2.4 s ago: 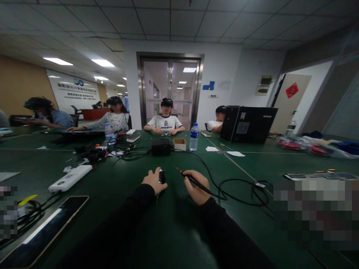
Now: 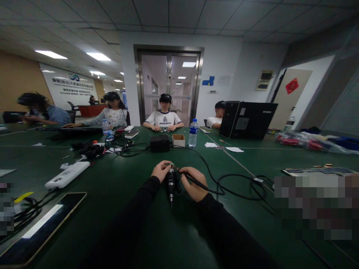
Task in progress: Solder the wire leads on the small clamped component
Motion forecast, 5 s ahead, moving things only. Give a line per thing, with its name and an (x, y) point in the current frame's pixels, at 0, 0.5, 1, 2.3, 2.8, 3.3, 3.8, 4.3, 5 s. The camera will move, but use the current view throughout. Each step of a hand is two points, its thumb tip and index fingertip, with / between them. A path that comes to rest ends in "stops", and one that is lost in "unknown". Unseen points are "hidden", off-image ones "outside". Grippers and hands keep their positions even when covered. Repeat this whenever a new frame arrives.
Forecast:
black corded soldering iron: (191, 178) (191, 177) (191, 179) (191, 178) (192, 177) (192, 176) (197, 176) (196, 176) (199, 174)
left hand: (171, 166)/(172, 164) (171, 166)/(172, 164) (171, 166)/(171, 164) (171, 167)/(171, 163) (171, 167)/(171, 163) (171, 167)/(171, 164) (170, 167)/(170, 166) (176, 172)/(171, 175) (183, 185)/(169, 165)
right hand: (184, 175)/(180, 173) (184, 175)/(180, 173) (183, 176)/(179, 174) (185, 175)/(180, 174) (186, 175)/(182, 174) (186, 175)/(181, 174) (189, 172)/(185, 172) (189, 172)/(186, 171) (192, 170)/(189, 169)

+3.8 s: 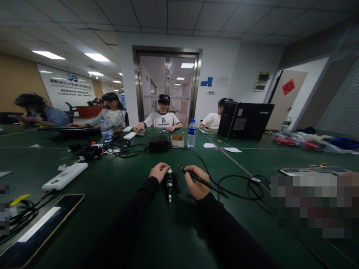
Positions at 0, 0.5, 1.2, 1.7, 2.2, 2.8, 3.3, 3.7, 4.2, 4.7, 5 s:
black corded soldering iron: (195, 176) (194, 176) (197, 174) (196, 174) (198, 175) (198, 175) (197, 176) (195, 174) (196, 173) (191, 170) (190, 167)
small black clamp vise with component: (170, 179) (171, 180) (175, 179) (153, 174) (109, 166) (94, 167) (113, 167) (153, 172) (171, 180) (167, 180) (167, 180)
left hand: (168, 167)/(168, 167) (174, 172)/(169, 175) (181, 186)/(167, 165) (156, 184)/(150, 164) (113, 170)/(106, 158) (95, 171)/(94, 161) (116, 171)/(113, 161) (158, 177)/(152, 165) (176, 185)/(168, 169) (165, 164)/(164, 171) (167, 167)/(168, 166)
right hand: (187, 173)/(184, 172) (188, 173)/(184, 172) (190, 171)/(188, 170) (191, 171)/(188, 170) (192, 171)/(188, 170) (191, 171)/(188, 171) (190, 172)/(187, 172) (188, 171)/(185, 170) (188, 170)/(185, 168) (183, 168)/(181, 164) (183, 164)/(181, 162)

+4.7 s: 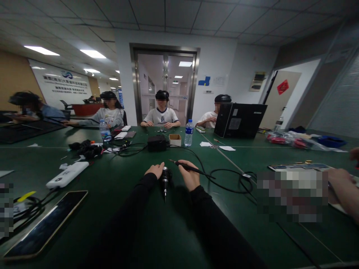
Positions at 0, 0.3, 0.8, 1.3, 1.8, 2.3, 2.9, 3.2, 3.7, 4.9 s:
black corded soldering iron: (187, 167) (186, 165) (184, 171) stops
left hand: (163, 162)/(162, 169) (165, 165)/(166, 165) (166, 167)/(166, 163) stops
right hand: (180, 165)/(178, 162) (179, 162)/(178, 161) (177, 169)/(173, 168) stops

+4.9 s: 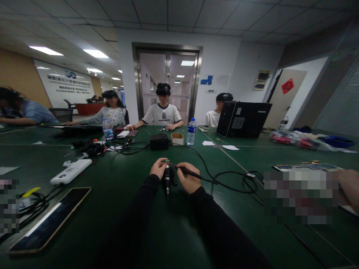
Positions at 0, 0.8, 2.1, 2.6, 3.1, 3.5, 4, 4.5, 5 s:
black corded soldering iron: (186, 171) (189, 169) (190, 168) (192, 167) stops
small black clamp vise with component: (168, 175) (167, 176) (167, 176) (171, 176) (171, 175) (170, 173) (170, 172) (164, 173) (128, 163)
left hand: (168, 164)/(167, 160) (166, 168)/(170, 158) (181, 237)/(198, 221) (176, 170)/(166, 164) (179, 175)/(169, 163) (180, 179)/(174, 161) (181, 179)/(172, 160) (168, 180)/(167, 163) (132, 167)/(133, 158)
right hand: (180, 169)/(176, 168) (182, 167)/(179, 166) (184, 165)/(181, 165) (185, 165)/(182, 164) stops

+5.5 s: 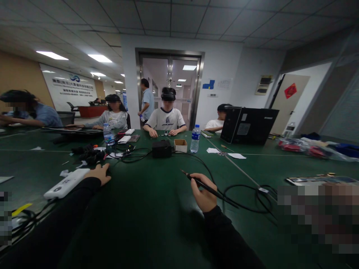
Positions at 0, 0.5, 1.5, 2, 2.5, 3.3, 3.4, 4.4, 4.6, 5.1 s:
black corded soldering iron: (200, 183) (198, 183) (199, 184) (199, 183) (199, 184) (196, 182) (196, 183) (191, 188) stops
small black clamp vise with component: (105, 172) (105, 174) (125, 173) (167, 183) (173, 189) (171, 189) stops
left hand: (110, 176)/(109, 166) (109, 176)/(108, 164) (130, 177)/(124, 169) (173, 191)/(168, 177) (181, 198)/(173, 182) (169, 175)/(171, 178) (169, 176)/(171, 175) (169, 176)/(170, 172) stops
right hand: (193, 178)/(191, 177) (192, 179)/(189, 177) (192, 180)/(189, 177) (193, 180)/(189, 179) (192, 180)/(188, 179) (188, 179)/(185, 178) (187, 181)/(184, 179) (183, 186)/(179, 183) stops

